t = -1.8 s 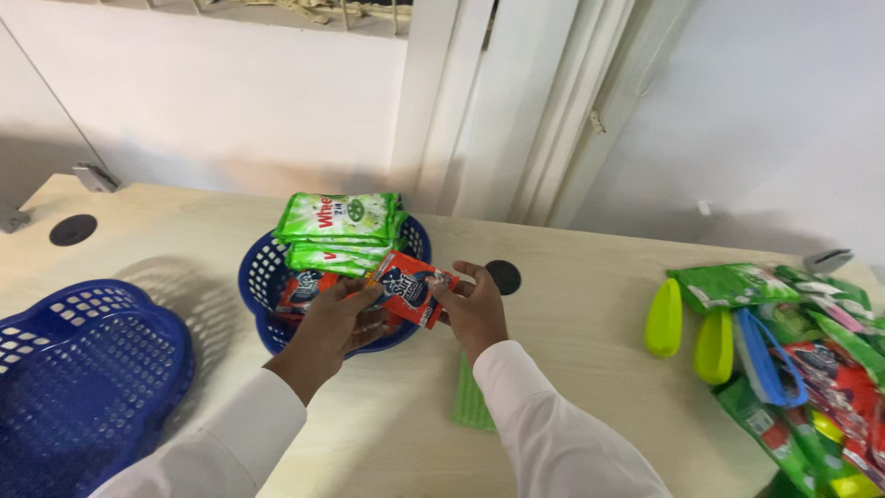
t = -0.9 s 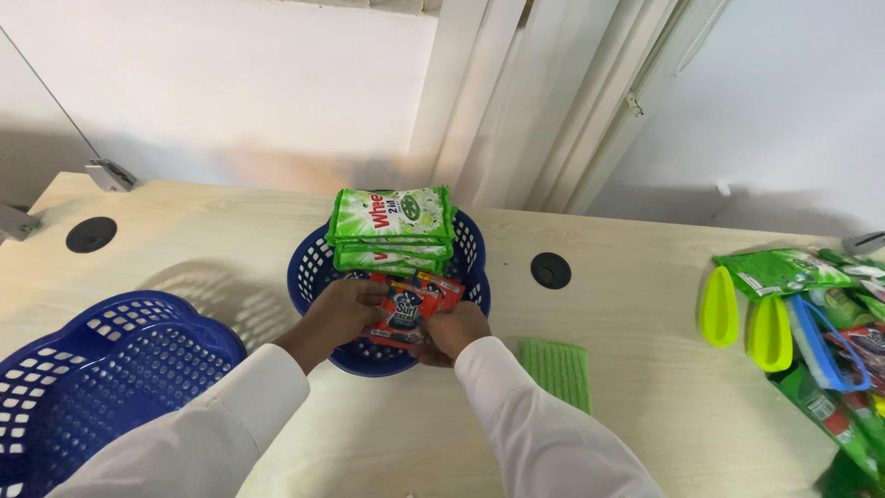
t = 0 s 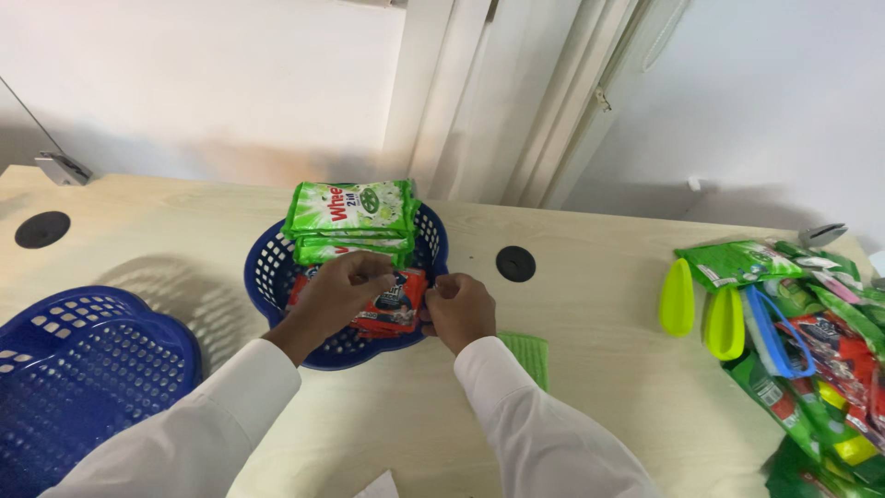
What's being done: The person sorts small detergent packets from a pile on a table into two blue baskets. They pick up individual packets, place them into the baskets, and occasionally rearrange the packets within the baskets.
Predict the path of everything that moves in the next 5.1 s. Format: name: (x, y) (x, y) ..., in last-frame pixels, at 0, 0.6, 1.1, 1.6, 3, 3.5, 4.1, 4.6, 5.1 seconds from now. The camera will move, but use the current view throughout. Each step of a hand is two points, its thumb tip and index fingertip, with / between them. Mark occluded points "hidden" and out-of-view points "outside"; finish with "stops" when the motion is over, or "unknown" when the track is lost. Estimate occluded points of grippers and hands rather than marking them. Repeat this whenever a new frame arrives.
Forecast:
red Surf Excel detergent packet: (826, 340) (826, 340) (826, 340) (840, 341) (701, 293) (481, 285) (378, 312) (321, 311) (317, 297)
left hand: (391, 282)/(388, 266) (570, 294)/(560, 287) (708, 324)/(693, 320) (757, 329)/(741, 321) (639, 284)/(635, 287) (449, 282)/(454, 284) (362, 311)/(364, 316) (304, 312)/(307, 316) (299, 300)/(294, 286)
right hand: (431, 289)/(435, 283) (616, 293)/(610, 283) (760, 344)/(768, 331) (793, 364)/(810, 346) (705, 352)/(736, 301) (486, 270)/(482, 274) (393, 300)/(395, 281) (343, 311)/(354, 293) (335, 305)/(352, 289)

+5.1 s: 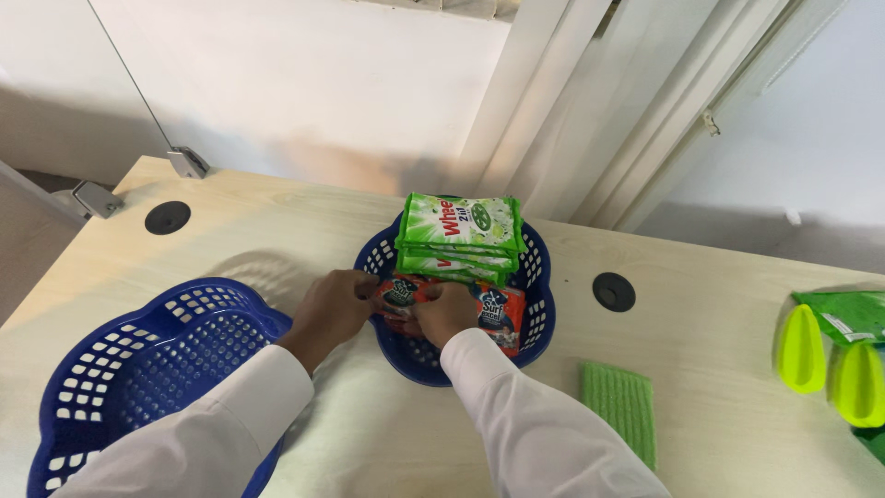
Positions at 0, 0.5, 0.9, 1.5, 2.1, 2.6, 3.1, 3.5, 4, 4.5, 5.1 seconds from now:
red Surf Excel detergent packet: outside outside outside outside outside outside outside outside outside (841, 407) (648, 351)
red Surf Excel detergent packet: hidden hidden hidden hidden hidden hidden hidden hidden hidden (790, 398) (640, 369)
left hand: (381, 299)/(375, 285) (386, 306)/(386, 293) (395, 300)/(389, 286) (556, 327)/(539, 332) (798, 404)/(771, 380) (831, 423)/(806, 399) (828, 417)/(802, 396) (821, 415)/(792, 395) (796, 400)/(769, 381) (738, 335)/(768, 389) (642, 369)/(624, 358)
right hand: (411, 307)/(426, 292) (426, 313)/(424, 290) (442, 300)/(440, 289) (613, 332)/(622, 316) (871, 413)/outside outside outside outside outside (825, 409)/(822, 395) (664, 346)/(634, 344)

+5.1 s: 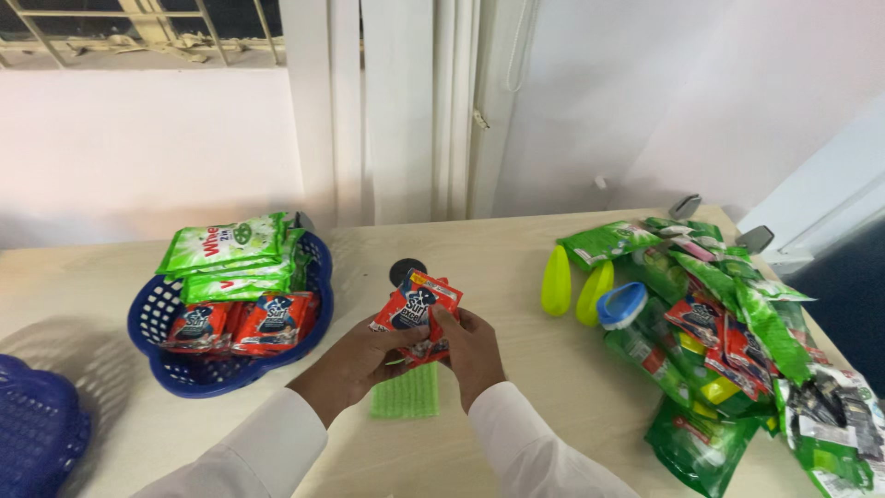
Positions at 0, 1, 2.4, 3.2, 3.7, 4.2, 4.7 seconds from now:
red Surf Excel detergent packet: (415, 310) (323, 346) (378, 370) (209, 363) (210, 357) (205, 339) (210, 337)
red Surf Excel detergent packet: (429, 329) (342, 346) (382, 373) (316, 341) (305, 338) stops
left hand: (421, 328)/(419, 325) (305, 335)/(323, 345) (349, 352)/(359, 356) (189, 344)/(196, 347) (201, 339)/(192, 331) (199, 320)/(193, 318) (193, 342)/(197, 331)
right hand: (439, 305)/(429, 311) (340, 325)/(353, 301) (409, 339)/(401, 332) (322, 326)/(331, 312) (318, 327)/(327, 313) (311, 327)/(326, 314) (309, 326)/(323, 311)

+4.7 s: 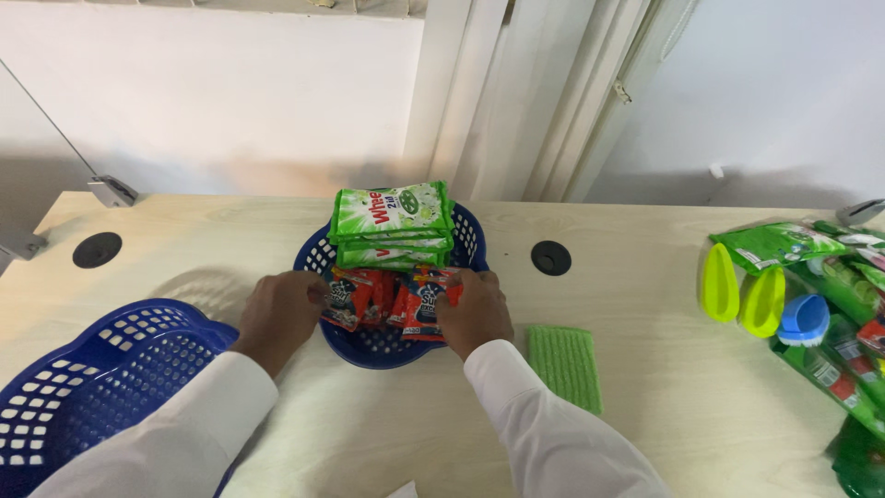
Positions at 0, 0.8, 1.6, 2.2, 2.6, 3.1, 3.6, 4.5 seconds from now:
red Surf Excel detergent packet: outside outside outside outside outside outside (874, 336) (876, 296)
left hand: (321, 302)/(324, 291) (321, 297)/(327, 286) (398, 269)/(450, 277) (606, 252)/(607, 266) (736, 304)/(715, 309) (801, 322)/(785, 329) (807, 320)/(787, 325) (761, 281)/(772, 320)
right hand: (441, 297)/(451, 283) (445, 295)/(455, 283) (415, 315)/(413, 273) (652, 296)/(663, 274) (771, 322)/(788, 303) (859, 379)/(884, 349) (828, 377)/(823, 353) (839, 350)/(846, 316)

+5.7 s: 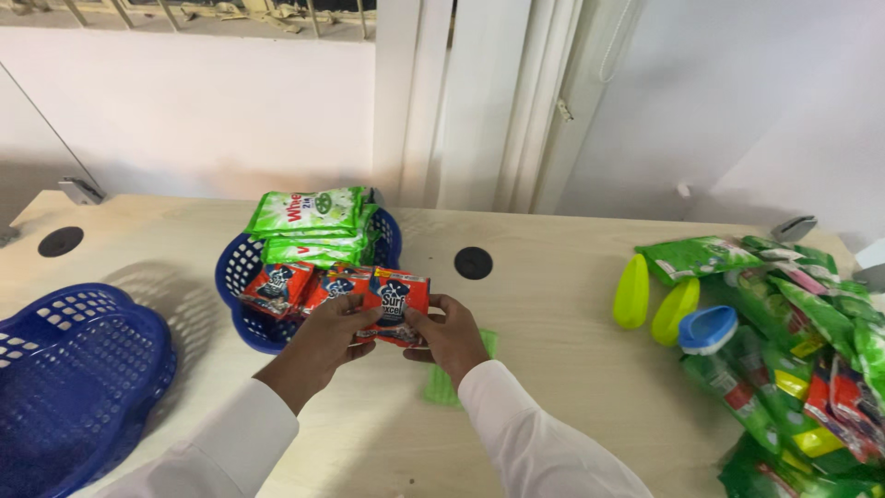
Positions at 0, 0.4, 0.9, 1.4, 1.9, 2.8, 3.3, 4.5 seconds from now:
red Surf Excel detergent packet: (394, 306) (353, 304) (361, 306) (360, 300) (352, 299) stops
red Surf Excel detergent packet: (846, 401) (846, 401) (846, 401) (846, 401) (846, 401) (846, 401) (836, 401) (514, 314)
red Surf Excel detergent packet: (830, 411) (830, 411) (830, 411) (830, 411) (830, 411) (830, 411) (824, 404) (516, 323)
left hand: (377, 310)/(376, 307) (331, 313)/(335, 304) (340, 319)/(343, 297) (355, 294)/(357, 315) (493, 322)/(479, 292) (743, 399)/(726, 386) (748, 395)/(730, 381) (497, 304)/(498, 306)
right hand: (409, 309)/(414, 303) (365, 308)/(371, 306) (368, 308)/(388, 306) (405, 283)/(414, 295) (552, 298)/(551, 310) (798, 423)/(826, 407) (827, 413)/(822, 411) (532, 300)/(530, 296)

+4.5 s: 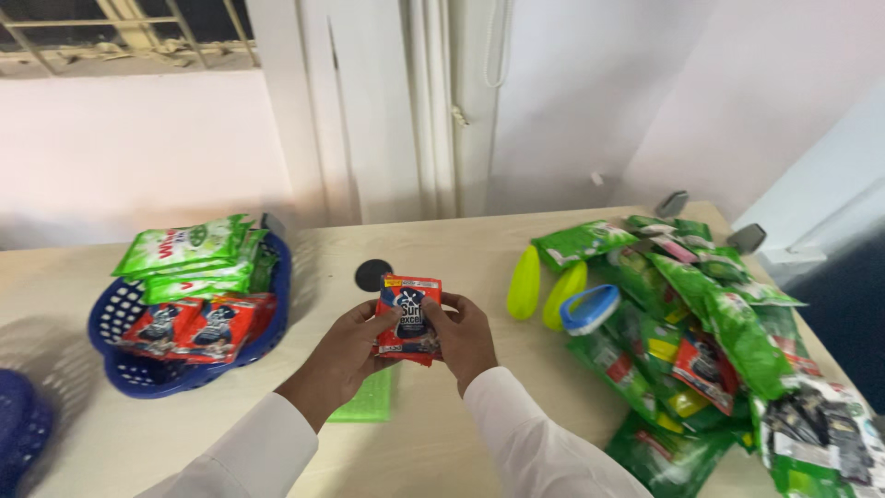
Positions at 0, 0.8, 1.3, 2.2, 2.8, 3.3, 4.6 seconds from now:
red Surf Excel detergent packet: (408, 317) (243, 334) (189, 337) (152, 347) (127, 345) (177, 392) (232, 436)
red Surf Excel detergent packet: (411, 325) (247, 339) (193, 342) (199, 328) (207, 319) (221, 302) (184, 340)
left hand: (394, 309)/(400, 310) (232, 329)/(254, 333) (182, 332)/(205, 332) (131, 338)/(155, 343) (105, 336)/(132, 336) (176, 376)/(198, 372) (167, 358)/(179, 360)
right hand: (427, 300)/(432, 297) (270, 320)/(279, 315) (205, 322)/(218, 317) (221, 320)/(247, 308) (231, 311)/(252, 303) (242, 291)/(263, 282) (193, 342)/(196, 342)

